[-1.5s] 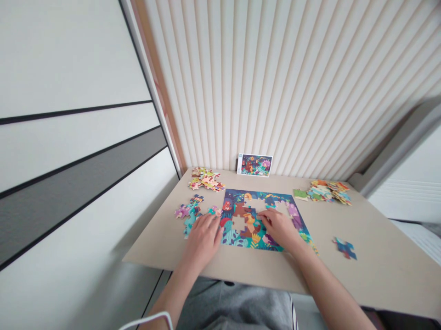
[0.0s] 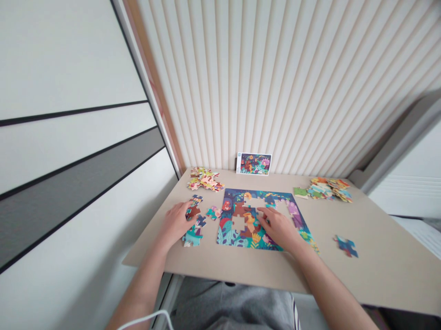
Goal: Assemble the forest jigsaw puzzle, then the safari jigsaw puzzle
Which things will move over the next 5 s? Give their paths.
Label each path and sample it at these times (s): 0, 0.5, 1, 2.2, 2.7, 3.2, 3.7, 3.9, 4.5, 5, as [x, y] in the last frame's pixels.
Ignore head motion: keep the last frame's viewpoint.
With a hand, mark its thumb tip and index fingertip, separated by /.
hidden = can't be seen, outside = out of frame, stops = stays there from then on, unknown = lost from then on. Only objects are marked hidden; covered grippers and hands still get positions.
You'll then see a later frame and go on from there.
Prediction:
brown bear puzzle piece: [194, 212] [191, 210] [196, 204] [242, 216] [238, 221] [238, 219] [238, 222] stops
left hand: [195, 215]/[193, 204] [188, 211]/[191, 199] [190, 202]/[190, 199] [227, 231]/[234, 222] [228, 232]/[234, 222] [228, 233]/[234, 221] [228, 232]/[233, 221] [227, 233]/[234, 221] [227, 233]/[233, 231] [227, 232]/[232, 227]
right hand: [262, 217]/[258, 211] [262, 217]/[257, 211] [262, 216]/[258, 211] [248, 215]/[246, 213] [242, 218]/[239, 217] [247, 214]/[242, 212] [243, 213]/[233, 210] [242, 215]/[233, 211] [244, 229]/[240, 226] [246, 233]/[238, 231]

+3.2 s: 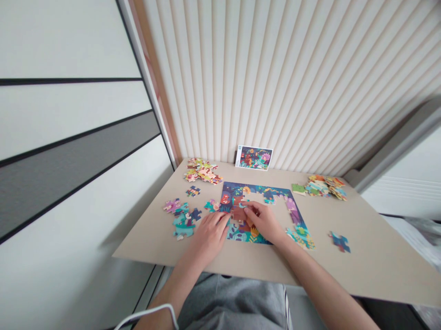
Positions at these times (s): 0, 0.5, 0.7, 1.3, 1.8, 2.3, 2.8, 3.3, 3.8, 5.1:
left hand: [227, 227]/[234, 215] [227, 226]/[233, 215] [226, 227]/[233, 216] [226, 227]/[232, 225] [225, 226]/[231, 222] [226, 227]/[231, 223] [225, 226]/[231, 223] [226, 226]/[231, 223] [225, 227]/[231, 221] [231, 231]/[239, 225]
right hand: [247, 209]/[242, 206] [243, 207]/[233, 204] [242, 210]/[233, 205] [244, 224]/[239, 220] [246, 227]/[237, 225] [246, 228]/[239, 227] [247, 226]/[240, 220] [251, 217]/[241, 209] [250, 214]/[238, 208] [245, 226]/[241, 226]

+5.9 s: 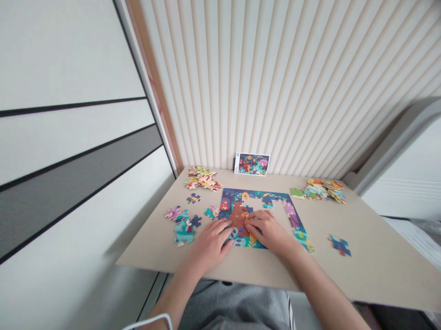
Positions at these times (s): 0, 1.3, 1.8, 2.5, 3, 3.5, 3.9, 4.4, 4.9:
navy puzzle piece with orange markings: [193, 198] [193, 198] [195, 200] [197, 202] [217, 193] [246, 218] [260, 203] stops
left hand: [231, 240]/[236, 229] [231, 240]/[236, 229] [207, 210]/[213, 203] [199, 205]/[201, 196] [215, 198]/[213, 189] [244, 228]/[246, 220] [247, 241]/[253, 232] stops
right hand: [250, 227]/[246, 230] [258, 218]/[254, 217] [257, 219]/[254, 220] [268, 207]/[264, 212] [259, 212]/[254, 215] [252, 218]/[251, 222] [264, 202]/[265, 211] [263, 201]/[266, 207] [262, 201]/[267, 207]

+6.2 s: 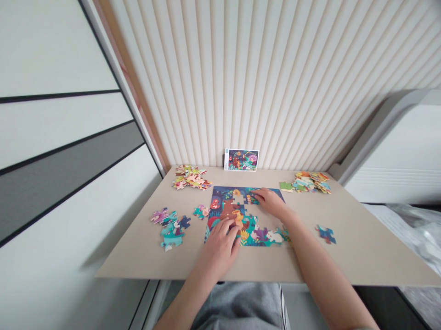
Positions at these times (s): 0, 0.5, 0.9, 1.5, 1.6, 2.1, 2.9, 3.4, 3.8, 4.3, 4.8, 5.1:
blue puzzle piece with dark red patch: [326, 235] [326, 235] [327, 234] [329, 232] [325, 228] [258, 204] [253, 208] [248, 208] stops
right hand: [257, 196]/[251, 193] [261, 203]/[250, 202] [303, 210]/[297, 205] [323, 228]/[326, 226] [322, 221]/[320, 220] [262, 201]/[257, 196] [255, 210]/[253, 203] [255, 212]/[252, 204] [256, 213]/[247, 204] [251, 213]/[245, 209] [248, 217]/[244, 209] [248, 215]/[243, 209]

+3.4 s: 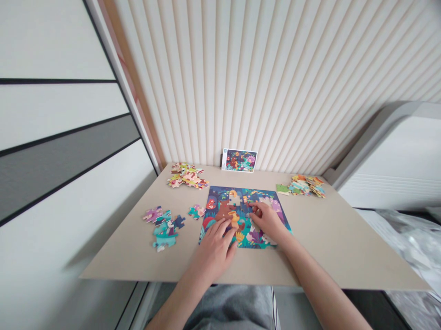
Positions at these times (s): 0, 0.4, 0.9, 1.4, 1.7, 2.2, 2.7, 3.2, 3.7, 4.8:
right hand: [252, 214]/[249, 206] [252, 215]/[244, 206] [248, 215]/[242, 210] [245, 218]/[240, 211] [244, 217]/[240, 211] [246, 223]/[241, 211] [248, 221]/[242, 213] [251, 215]/[246, 207] [248, 217]/[243, 210] [243, 215]/[242, 212]

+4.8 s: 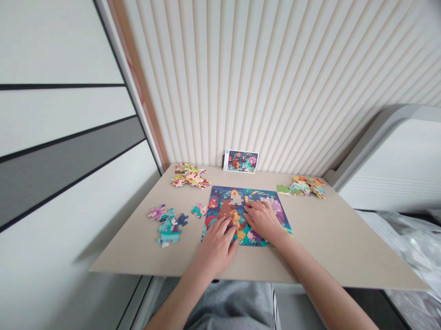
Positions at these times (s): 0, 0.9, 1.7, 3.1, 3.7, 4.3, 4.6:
right hand: [245, 214]/[244, 212] [246, 212]/[245, 202] [246, 213]/[245, 204] [246, 209]/[245, 203] [251, 206]/[247, 201] [274, 204]/[272, 201] [274, 204]/[272, 199]

